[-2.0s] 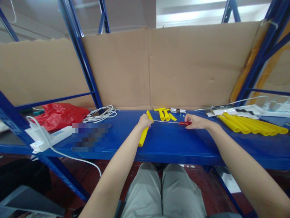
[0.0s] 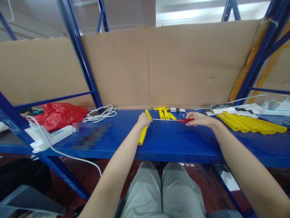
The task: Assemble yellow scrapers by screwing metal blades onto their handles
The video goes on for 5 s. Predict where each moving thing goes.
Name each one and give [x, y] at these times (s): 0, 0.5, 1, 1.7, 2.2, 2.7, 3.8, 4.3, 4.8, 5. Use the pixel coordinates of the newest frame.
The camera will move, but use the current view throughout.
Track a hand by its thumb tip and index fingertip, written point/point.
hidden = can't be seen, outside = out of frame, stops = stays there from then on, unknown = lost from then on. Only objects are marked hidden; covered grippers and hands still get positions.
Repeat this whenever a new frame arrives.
red-handled screwdriver: [177, 120] [175, 116] [174, 117] [173, 114] [174, 114] [173, 114] [174, 115] [173, 112] [173, 114] [174, 116]
right hand: [185, 125]/[186, 119] [182, 109]/[186, 113] [180, 115]/[185, 117] [184, 110]/[185, 111] [182, 111]/[184, 112] [183, 109]/[184, 110] [184, 109]/[183, 111] [186, 108]/[184, 107] [183, 108]/[186, 113] [184, 107]/[183, 112]

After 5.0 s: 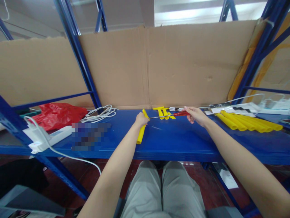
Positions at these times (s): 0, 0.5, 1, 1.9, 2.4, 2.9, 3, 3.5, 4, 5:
right hand: [183, 106]/[182, 112] [183, 109]/[182, 108] [182, 106]/[183, 112] [183, 109]/[184, 111] [182, 108]/[185, 114] [180, 111]/[184, 113] stops

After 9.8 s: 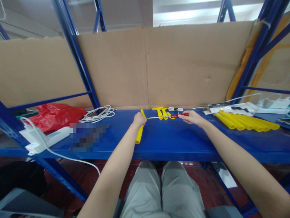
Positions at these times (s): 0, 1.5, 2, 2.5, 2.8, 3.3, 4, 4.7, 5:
yellow scraper handle: [140, 129] [141, 129] [144, 127] [144, 127] [144, 127] [145, 127] [145, 127] [153, 118] [154, 119]
red-handled screwdriver: [170, 116] [172, 121] [177, 121] stops
metal scraper blade: hidden hidden hidden hidden hidden hidden hidden [160, 109] [162, 115]
left hand: [144, 122]/[145, 122] [146, 122]/[146, 121] [148, 122]/[146, 117] [148, 123]/[147, 117] [148, 123]/[147, 117] [148, 122]/[147, 117] [149, 123]/[148, 118] [155, 119]/[159, 113] [156, 119]/[160, 114]
right hand: [176, 115]/[181, 119] [181, 124]/[185, 122] [195, 121]/[186, 119] [185, 113]/[179, 112] [183, 113]/[178, 114] [185, 115]/[180, 116] [180, 118]/[178, 119] [164, 114]/[163, 116] [164, 117]/[164, 119]

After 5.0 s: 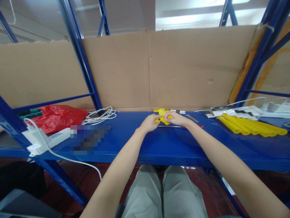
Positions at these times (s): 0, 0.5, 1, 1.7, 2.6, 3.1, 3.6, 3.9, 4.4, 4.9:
yellow scraper handle: [156, 122] [156, 122] [156, 122] [156, 122] [156, 121] [159, 119] [149, 124] [151, 124] stops
metal scraper blade: [164, 117] [164, 118] [164, 118] [164, 118] [165, 115] [164, 113] [157, 103] hidden hidden hidden
left hand: [158, 122]/[162, 116] [158, 122]/[162, 116] [159, 122]/[163, 116] [159, 122]/[163, 116] [159, 122]/[162, 116] [158, 121]/[164, 117] [156, 113]/[154, 105] [157, 114]/[155, 108] [158, 116]/[156, 109] [158, 115]/[158, 109]
right hand: [166, 119]/[166, 121] [166, 119]/[165, 122] [166, 120]/[166, 121] [166, 120]/[166, 121] [167, 117]/[166, 114] [166, 116]/[165, 112] unknown

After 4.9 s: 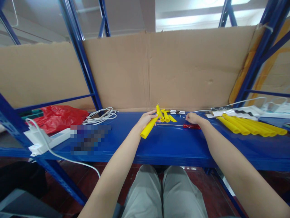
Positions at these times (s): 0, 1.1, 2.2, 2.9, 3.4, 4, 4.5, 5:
yellow scraper handle: [152, 124] [154, 125] [155, 127] [156, 128] [156, 127] [158, 127] [157, 126] [154, 122]
metal scraper blade: hidden hidden hidden hidden hidden [167, 109] [165, 106] [157, 103]
left hand: [158, 116]/[157, 109] [163, 119]/[164, 115] [163, 122]/[166, 117] [164, 122]/[166, 116] [164, 120]/[166, 115] [165, 120]/[166, 113] [164, 118]/[165, 111] [159, 113]/[158, 107]
right hand: [186, 119]/[185, 120] [165, 114]/[167, 116] [165, 117]/[166, 117] [166, 117]/[167, 117] [165, 115]/[167, 115] [165, 114]/[166, 115] [163, 111]/[164, 113] [168, 111]/[168, 110]

